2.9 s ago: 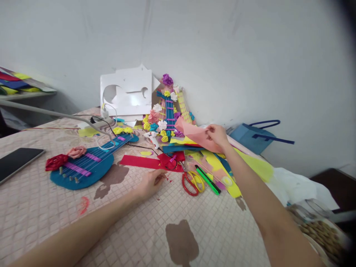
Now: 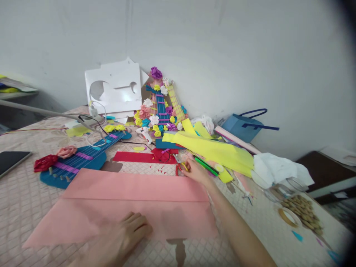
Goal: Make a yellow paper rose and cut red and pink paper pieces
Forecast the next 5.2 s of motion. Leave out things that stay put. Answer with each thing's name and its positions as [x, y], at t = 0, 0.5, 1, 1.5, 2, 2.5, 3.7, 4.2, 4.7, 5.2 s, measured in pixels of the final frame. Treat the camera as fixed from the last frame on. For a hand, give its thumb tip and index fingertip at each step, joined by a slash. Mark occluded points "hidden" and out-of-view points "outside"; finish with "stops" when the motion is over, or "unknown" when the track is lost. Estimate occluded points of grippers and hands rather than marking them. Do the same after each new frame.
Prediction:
red and yellow scissors: [182, 165] [183, 165] [199, 163] [195, 168] [204, 175] [192, 178] stops
small red paper piece: [174, 152] [174, 152] [187, 141] [182, 153] [181, 155] [180, 155] [172, 136] [169, 143] stops
left hand: [141, 236]/[153, 238] [143, 239]/[153, 239] [144, 239]/[157, 236] [134, 239]/[142, 224] [134, 240]/[140, 227] [135, 240]/[140, 226] [134, 237]/[140, 227] [126, 236]/[136, 226] [111, 240]/[123, 233] [110, 243]/[120, 241]
right hand: [184, 170]/[186, 167] [184, 169]/[188, 163] [199, 165]/[202, 159] [199, 170]/[199, 163] [204, 174]/[206, 170] [184, 150]/[185, 147] [174, 143]/[172, 141] [181, 182]/[179, 182] [183, 207]/[179, 203] [182, 204]/[179, 205]

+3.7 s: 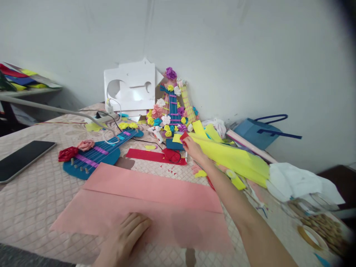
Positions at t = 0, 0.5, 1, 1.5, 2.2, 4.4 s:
pink paper sheet: [149, 207] [149, 207] [149, 207] [149, 207] [154, 201] [163, 197]
small red paper piece: [184, 137] [181, 144] stops
left hand: [146, 234]/[151, 224] [138, 232]/[148, 223] [125, 234]/[135, 229] [124, 237]/[133, 236] unknown
right hand: [186, 144]/[183, 142] [193, 184]/[190, 184] [193, 210]/[189, 206] [192, 207]/[189, 208] [196, 169]/[195, 171] [197, 179]/[195, 180]

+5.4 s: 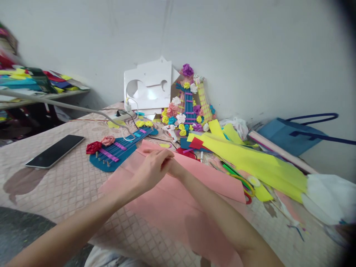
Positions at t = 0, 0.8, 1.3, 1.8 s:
left hand: [167, 160]/[172, 160] [151, 185]/[157, 181] [158, 178]/[161, 174] [181, 168]/[184, 165]
right hand: [155, 157]/[153, 158] [259, 123]/[252, 134] [212, 153]/[210, 156] [194, 165]/[188, 163]

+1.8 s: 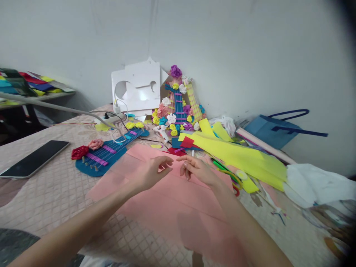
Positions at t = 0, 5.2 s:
left hand: [171, 167]/[174, 164] [148, 166]/[148, 163]
right hand: [183, 163]/[178, 162] [149, 156]/[147, 157]

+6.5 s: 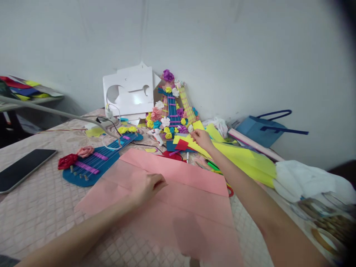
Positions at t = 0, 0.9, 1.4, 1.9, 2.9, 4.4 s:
left hand: [165, 184]/[163, 187] [166, 190]/[174, 188] [166, 153]/[167, 154] [170, 153]/[171, 156] [173, 166]/[173, 168] [166, 179]/[173, 169]
right hand: [189, 134]/[192, 138] [171, 137]/[171, 134] [169, 145]/[168, 149] [177, 151]/[165, 153] [190, 162]/[177, 171] [209, 162]/[202, 156]

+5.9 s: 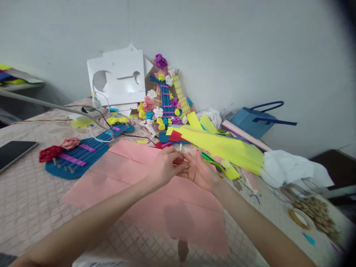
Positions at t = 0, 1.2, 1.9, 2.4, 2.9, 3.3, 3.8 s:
red and yellow scissors: [219, 171] [219, 171] [219, 171] [223, 166] [227, 160] [210, 159] [210, 154]
left hand: [186, 164]/[183, 163] [190, 143]/[196, 133] [174, 174]/[176, 172] [167, 221]/[181, 196] [170, 223]/[182, 197] [176, 227]/[187, 204] [189, 229]/[194, 200]
right hand: [198, 148]/[174, 152] [218, 164]/[215, 164] [214, 168]/[212, 165] [219, 152]/[221, 157] [225, 165]/[229, 159] [215, 165]/[214, 158] [214, 158]/[215, 152]

